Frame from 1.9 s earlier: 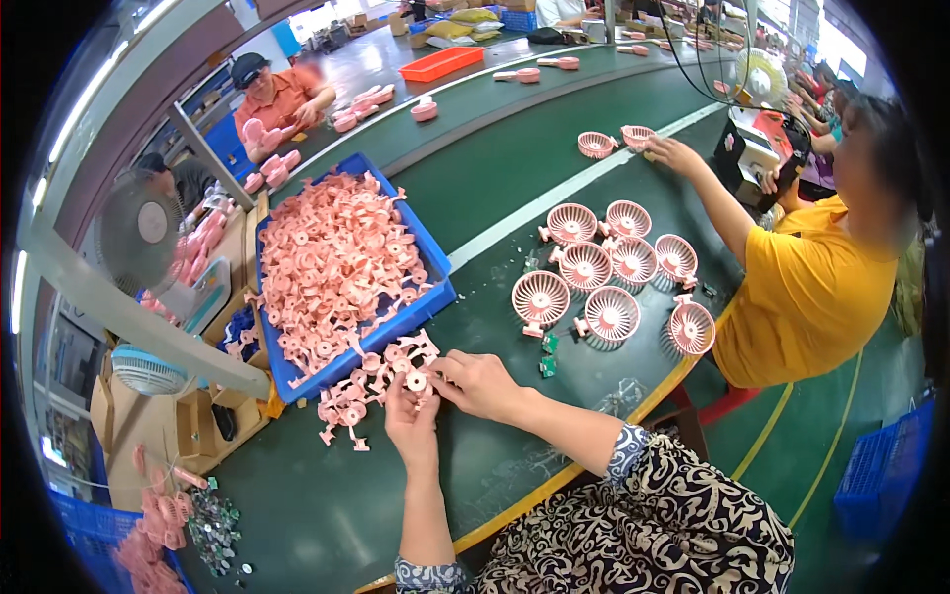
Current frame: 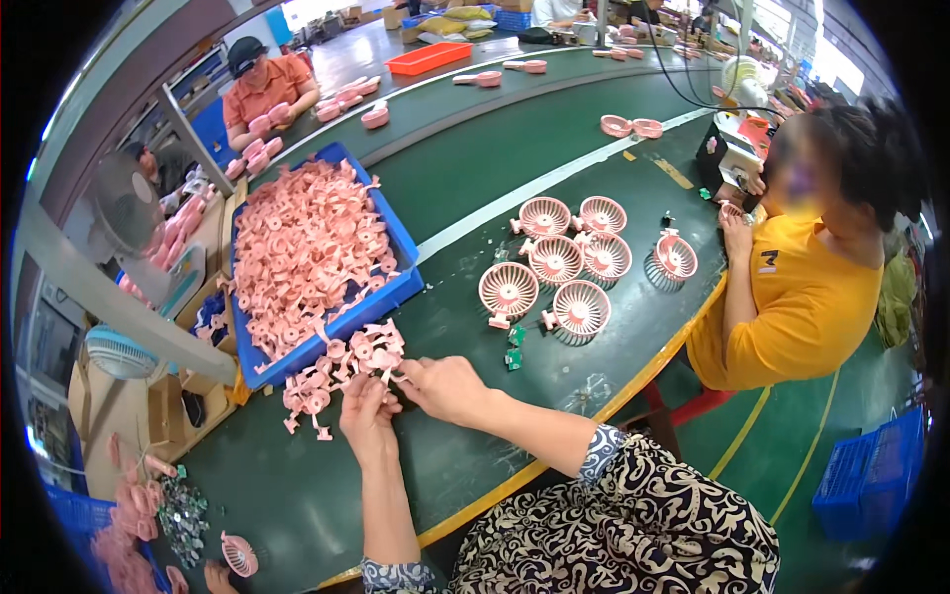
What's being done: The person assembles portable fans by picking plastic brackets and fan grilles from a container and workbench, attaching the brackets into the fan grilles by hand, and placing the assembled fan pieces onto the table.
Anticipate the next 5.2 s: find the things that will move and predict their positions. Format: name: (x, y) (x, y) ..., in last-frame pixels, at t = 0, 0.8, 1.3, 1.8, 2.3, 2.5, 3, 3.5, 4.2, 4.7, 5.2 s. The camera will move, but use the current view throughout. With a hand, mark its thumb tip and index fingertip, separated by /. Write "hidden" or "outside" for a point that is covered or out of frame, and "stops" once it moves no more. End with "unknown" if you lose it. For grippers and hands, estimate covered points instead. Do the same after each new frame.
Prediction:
pink plastic bracket: (392, 374) (399, 379) (401, 363) (391, 399) (389, 382) (402, 382) (415, 358) (415, 364) stops
left hand: (374, 386)/(363, 371) (381, 382)/(382, 368) (375, 382)/(372, 361) (378, 383)/(367, 368) (391, 388)/(390, 380) (404, 394)/(400, 386) (408, 441)/(398, 412) outside outside outside outside
right hand: (398, 383)/(408, 372) (403, 389)/(407, 382) (411, 373)/(419, 367) (394, 405)/(399, 402) (398, 398)/(404, 383) (396, 395)/(400, 380) (407, 363)/(411, 363) (414, 360)/(416, 346) stops

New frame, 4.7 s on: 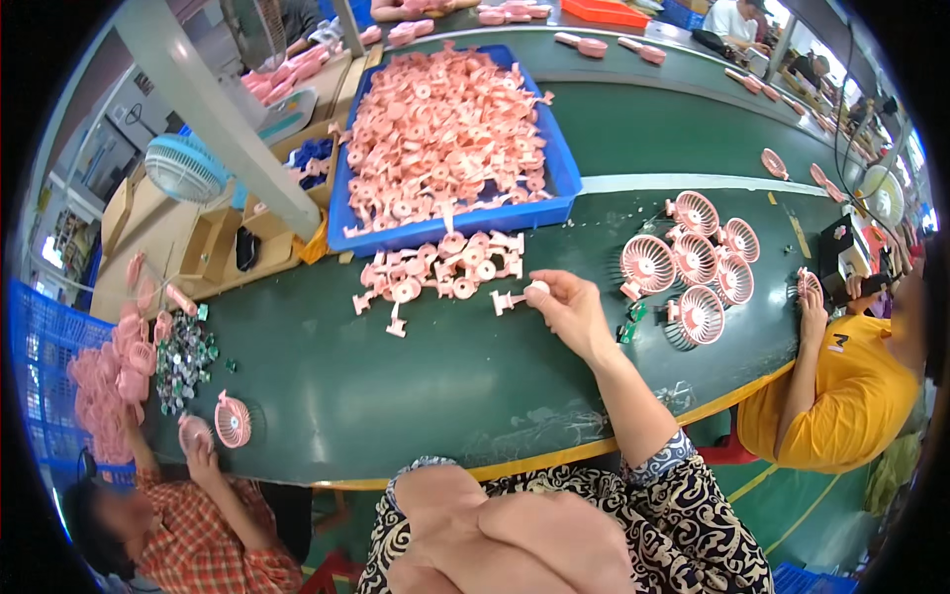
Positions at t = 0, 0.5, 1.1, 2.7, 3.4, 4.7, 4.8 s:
left hand: outside outside outside (433, 557)/(462, 542) (448, 548)/(459, 532) (343, 386)/(324, 377) (296, 389)/(270, 384)

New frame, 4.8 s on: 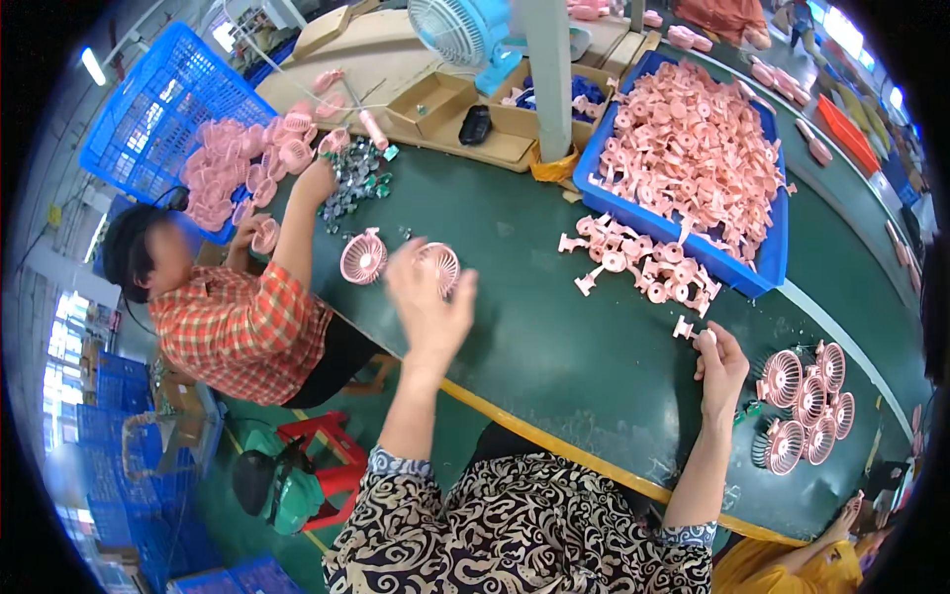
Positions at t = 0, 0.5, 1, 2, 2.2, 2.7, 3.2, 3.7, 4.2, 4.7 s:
pink plastic bracket: (696, 334) (686, 346) (682, 345) (684, 364) (680, 368) (675, 371) (689, 373) (681, 378) (604, 384) (609, 386)
pink round fan grille: (436, 269) (434, 287) (485, 312) (547, 349) (602, 376) (609, 380) (615, 378) (617, 383) (623, 390) (620, 390)
left hand: (464, 276)/(444, 256) (429, 297)/(398, 262) (490, 319)/(456, 277) (554, 395)/(554, 372) (596, 429)/(611, 399) (565, 383)/(578, 346) (572, 374)/(570, 356) (567, 377)/(566, 369) (572, 374)/(572, 372) (599, 373)/(583, 342)
right hand: (704, 333)/(706, 322) (695, 347)/(700, 333) (690, 347)/(696, 336) (689, 377)/(700, 366) (683, 379)/(701, 362) (678, 382)/(699, 361) (690, 389)/(702, 373) (679, 394)/(697, 378) (616, 397)/(626, 383) (614, 397)/(621, 390)

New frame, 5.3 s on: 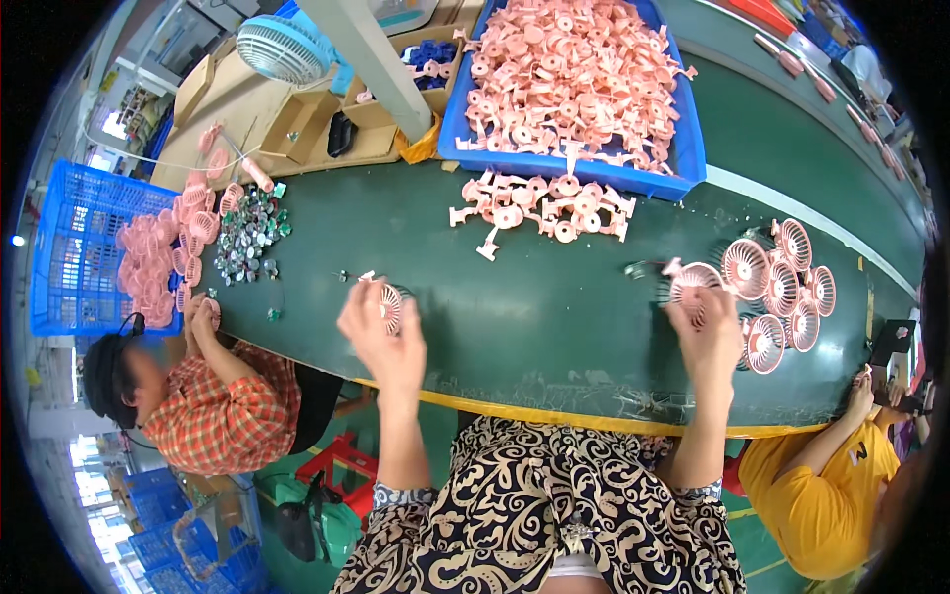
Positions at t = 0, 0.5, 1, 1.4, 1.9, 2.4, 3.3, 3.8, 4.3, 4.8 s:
pink round fan grille: (695, 290) (739, 281) stops
pink round fan grille: (386, 309) (467, 322) (521, 329) (523, 323) (526, 323) (532, 333) (529, 331) (528, 332) (553, 343) (562, 350)
pink plastic bracket: hidden hidden hidden hidden hidden (562, 182) (586, 387) (594, 377) (627, 330) (543, 348)
left hand: (406, 303)/(382, 279) (453, 338)/(449, 327) (486, 344)/(487, 316) (485, 333)/(481, 308) (485, 329)/(480, 321) (487, 334)/(487, 326) (479, 342)/(481, 336) (475, 342)/(479, 339) (500, 342)/(502, 339) (511, 344)/(510, 342)
right hand: (674, 309)/(697, 293) (600, 211)/(612, 201) (570, 184)/(580, 192) (552, 182)/(576, 194) (544, 180)/(574, 185) (556, 185)/(569, 186) (644, 357)/(626, 321) (599, 370)/(599, 352) (634, 347)/(643, 326) (557, 356)/(562, 343)

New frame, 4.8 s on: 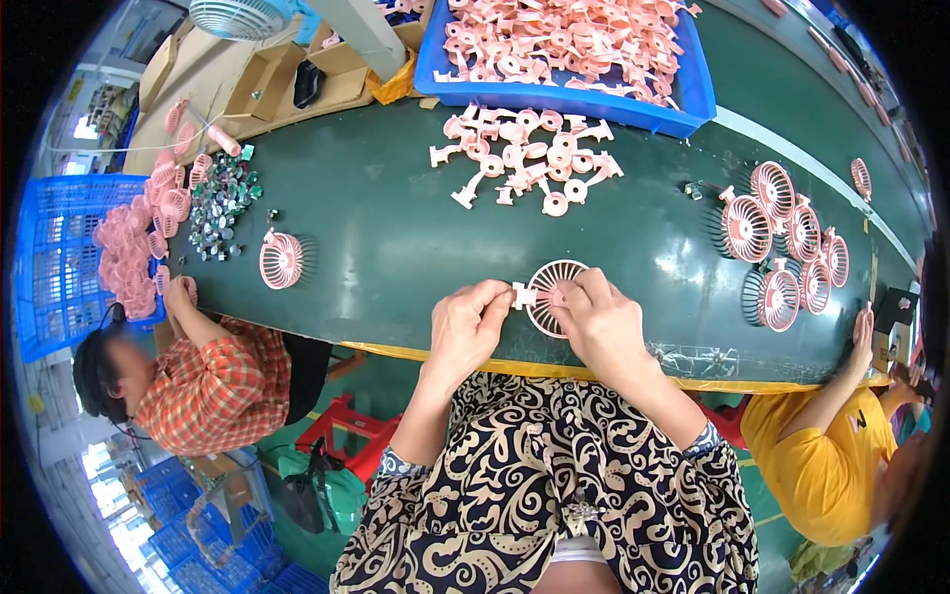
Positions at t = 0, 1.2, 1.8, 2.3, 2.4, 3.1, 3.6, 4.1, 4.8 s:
pink round fan grille: (561, 298) (723, 258) (776, 300) stops
pink round fan grille: (279, 260) (278, 263) (400, 241) (522, 267) (521, 268) (551, 279) (548, 280) (546, 281) (731, 261)
pink plastic bracket: hidden hidden (632, 230) (632, 250) (635, 256) (548, 281) (530, 286) (530, 282) hidden
left hand: (505, 293)/(504, 291) (306, 266)/(277, 259) (429, 287)/(417, 266) (470, 275)/(469, 242) (472, 274)/(470, 248) (495, 289)/(498, 281) (498, 278)/(493, 292) (520, 275)/(491, 250) (407, 261)/(399, 246)
right hand: (556, 305)/(561, 290) (671, 246)/(680, 234) (607, 235)/(618, 227) (629, 275)/(632, 266) (629, 274)/(634, 265) (567, 290)/(572, 271) (546, 287)/(549, 279) (542, 292)/(551, 279) (696, 241)/(715, 227)

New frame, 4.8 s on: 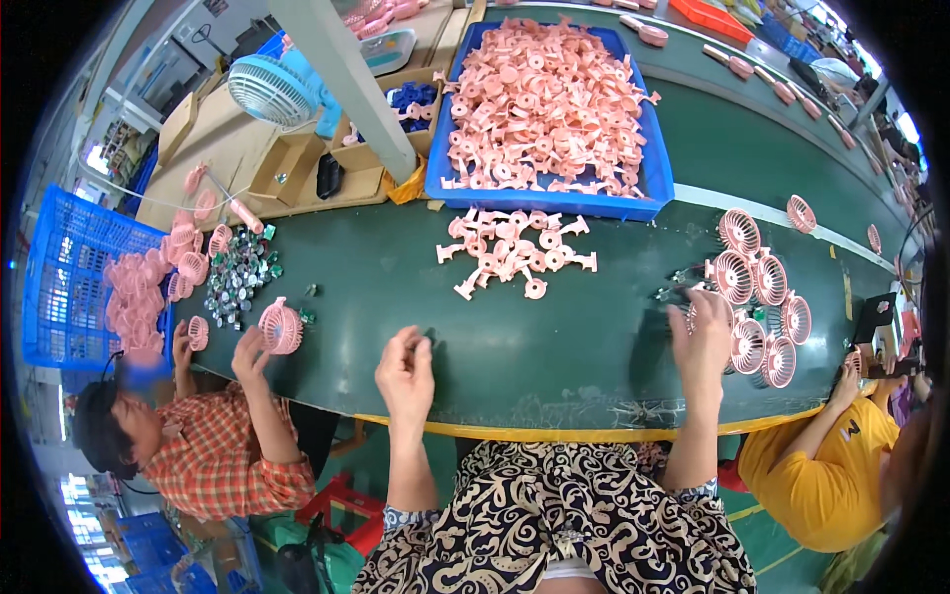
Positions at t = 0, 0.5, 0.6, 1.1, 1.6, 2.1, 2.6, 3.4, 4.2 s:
pink round fan grille: (283, 331) (283, 331) (283, 331) (278, 324) (382, 321) (432, 315) (429, 313) stops
pink round fan grille: (276, 327) (276, 327) (276, 327) (272, 322) (374, 316) (436, 310) (465, 316) (557, 356) (560, 360)
pink plastic bracket: hidden (560, 269) (572, 292) (631, 338) (627, 335) (624, 336) (625, 335) (629, 334) (537, 364)
left hand: (417, 345)/(410, 331) (318, 339)/(306, 330) (321, 339)/(309, 331) (272, 311)/(246, 311) (370, 350)/(364, 343) (442, 344)/(390, 291) (473, 349)/(416, 296) (510, 373)/(501, 345) (503, 364)/(501, 361)
right hand: (668, 308)/(684, 293) (573, 286)/(568, 267) (583, 305)/(581, 281) (637, 335)/(644, 316) (634, 344)/(644, 326) (629, 347)/(642, 327) (629, 345)/(642, 325) (633, 342)/(643, 322) (554, 373)/(559, 355)

